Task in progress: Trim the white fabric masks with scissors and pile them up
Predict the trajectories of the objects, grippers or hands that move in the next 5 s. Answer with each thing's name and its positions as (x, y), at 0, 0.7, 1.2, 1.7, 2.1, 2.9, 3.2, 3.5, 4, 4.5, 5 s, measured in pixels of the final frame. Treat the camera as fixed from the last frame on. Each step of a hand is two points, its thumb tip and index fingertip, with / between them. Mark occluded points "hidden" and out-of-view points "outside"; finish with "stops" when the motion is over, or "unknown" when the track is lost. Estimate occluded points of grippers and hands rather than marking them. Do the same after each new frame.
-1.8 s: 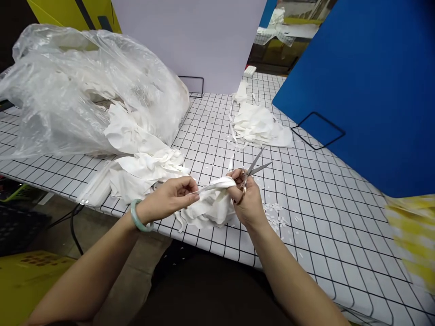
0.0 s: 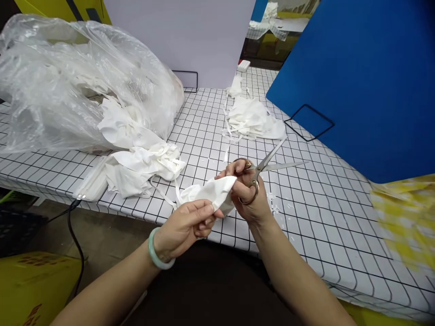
metal scissors: (258, 170) (229, 205) (232, 213) (233, 213) (249, 213) (265, 207) (212, 219) (227, 179) (229, 183) (242, 198) (245, 216)
white fabric mask: (209, 194) (215, 202) (220, 203) (219, 199) (202, 196) (208, 204) (202, 203) (197, 200) (209, 203) (193, 194) (199, 194)
left hand: (217, 206)/(221, 217) (211, 194)/(220, 205) (217, 202)/(226, 211) (220, 205)/(231, 212) (240, 202)/(249, 211) (187, 189)/(198, 189) (184, 201)/(184, 205) (187, 195)/(181, 202) (213, 190)/(219, 206) (231, 189)/(243, 203) (234, 203)/(240, 218)
right hand: (225, 182)/(239, 172) (216, 222)/(227, 210) (219, 229)/(242, 228) (219, 225)/(242, 228) (236, 218)/(258, 230) (243, 209)/(249, 208) (198, 218)/(204, 209) (206, 196)/(210, 191) (210, 199)/(212, 195) (218, 205)/(222, 210) (231, 227)/(253, 232)

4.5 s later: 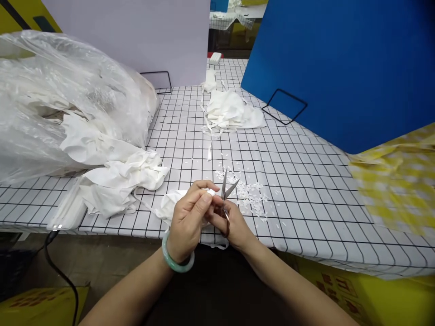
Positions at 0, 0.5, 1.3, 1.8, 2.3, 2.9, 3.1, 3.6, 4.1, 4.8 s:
metal scissors: (224, 198) (230, 216) (233, 215) (251, 216) (208, 218) (240, 64) (212, 130) (195, 169) (246, 177) (221, 188)
white fabric mask: (173, 205) (179, 203) (183, 203) (192, 204) (193, 205) (219, 82) (219, 102) hidden hidden hidden
white fabric mask: hidden hidden hidden hidden hidden hidden (135, 168) (148, 176) (178, 180) (171, 178)
left hand: (207, 194)/(222, 206) (214, 207)/(223, 221) (220, 210)/(231, 221) (241, 207)/(249, 217) (182, 217)/(185, 202) (216, 96)/(223, 85) (208, 171)/(212, 169) (150, 187)/(153, 191) (139, 159)/(135, 156) (189, 202)/(197, 206)
right hand: (199, 212)/(208, 214) (217, 232)/(240, 231) (219, 228)/(246, 233) (238, 216)/(262, 232) (212, 226)/(212, 222) (230, 81)/(240, 74) (206, 139)/(211, 136) (178, 180)/(185, 176) (220, 189)/(231, 187) (196, 199)/(199, 189)

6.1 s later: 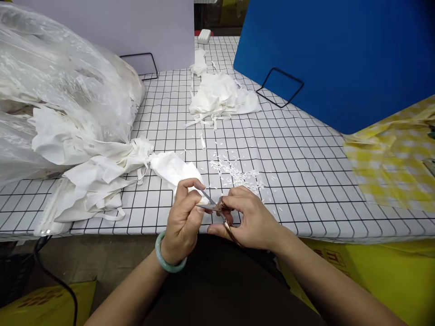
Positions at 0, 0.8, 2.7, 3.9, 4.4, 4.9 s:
metal scissors: (217, 207) (231, 206) hidden hidden (376, 196) (233, 178)
white fabric mask: (175, 170) (185, 171) (182, 145) (251, 249) (256, 246) (169, 222)
left hand: (201, 203)/(213, 214) (220, 200)/(230, 214) (148, 174)/(175, 188) (200, 219)/(205, 208) (200, 212)/(207, 207) (153, 175)/(155, 178)
right hand: (204, 228)/(230, 223) (217, 221)/(241, 224) unknown

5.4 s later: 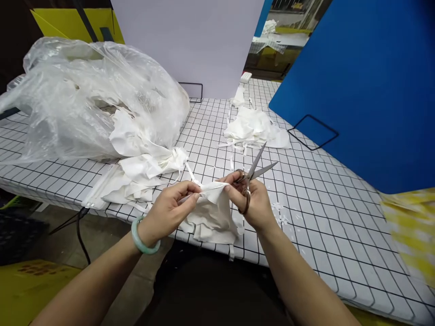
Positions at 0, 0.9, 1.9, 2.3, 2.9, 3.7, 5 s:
metal scissors: (248, 178) (238, 205) (244, 227) (246, 227) (269, 231) (307, 86) (238, 181)
white fabric mask: (211, 213) (221, 224) (197, 213) (198, 213) (218, 216) (287, 88) (245, 125)
left hand: (202, 194)/(203, 196) (221, 200)/(228, 214) (233, 219)/(242, 227) (235, 219)/(244, 229) (264, 217)/(270, 229) (272, 115)/(281, 91) (209, 207)/(204, 202)
right hand: (220, 188)/(224, 189) (220, 219)/(227, 214) (230, 238)/(247, 242) (230, 237)/(255, 246) (255, 231)/(272, 250) (282, 107)/(287, 108) (218, 199)/(228, 193)

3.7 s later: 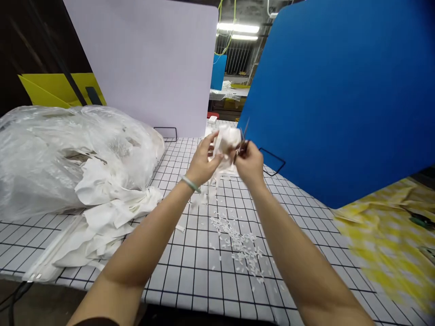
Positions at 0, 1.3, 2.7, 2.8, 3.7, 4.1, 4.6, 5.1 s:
metal scissors: (243, 142) (204, 225) (220, 250) (197, 247) (217, 283) (218, 287) (216, 285) (243, 280)
white fabric mask: (226, 147) (203, 173) hidden hidden hidden hidden hidden hidden
white fabric mask: hidden (120, 240) (142, 239) (138, 244) (158, 242) (161, 239) (163, 238) (183, 237)
left hand: (222, 164)/(224, 148) (180, 258)/(175, 252) (183, 270)/(191, 283) (183, 278)/(191, 295) (196, 270)/(205, 287) (201, 270)/(208, 290) (202, 274)/(212, 289) (238, 264)/(241, 282)
right hand: (230, 156)/(234, 157) (185, 248)/(197, 238) (193, 268)/(207, 260) (178, 268)/(193, 256) (207, 311)/(230, 310) (208, 312)/(233, 314) (209, 306)/(233, 312) (233, 292)/(261, 311)

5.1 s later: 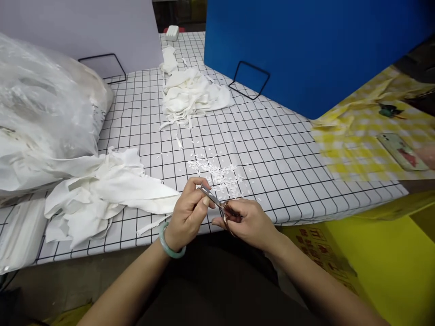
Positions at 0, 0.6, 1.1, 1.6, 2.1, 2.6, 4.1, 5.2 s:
metal scissors: (220, 206) (226, 197) (183, 192) (189, 190) (172, 189) (175, 190) (210, 206) (171, 175)
white fabric mask: (141, 191) (144, 200) (140, 202) (137, 210) (147, 207) (148, 207) (157, 230) (153, 231)
left hand: (210, 197)/(216, 210) (209, 226)/(221, 228) (110, 173)/(114, 172) (112, 240)/(118, 243) (146, 214)/(141, 217) (140, 222)/(141, 224) (132, 192)/(137, 195) (138, 228)/(138, 224)
right hand: (211, 219)/(238, 223) (209, 218)/(209, 202) (164, 209)/(178, 199) (174, 205)/(185, 199) (167, 201)/(172, 197) (160, 207)/(170, 195) (191, 217)/(203, 210) (152, 185)/(157, 180)

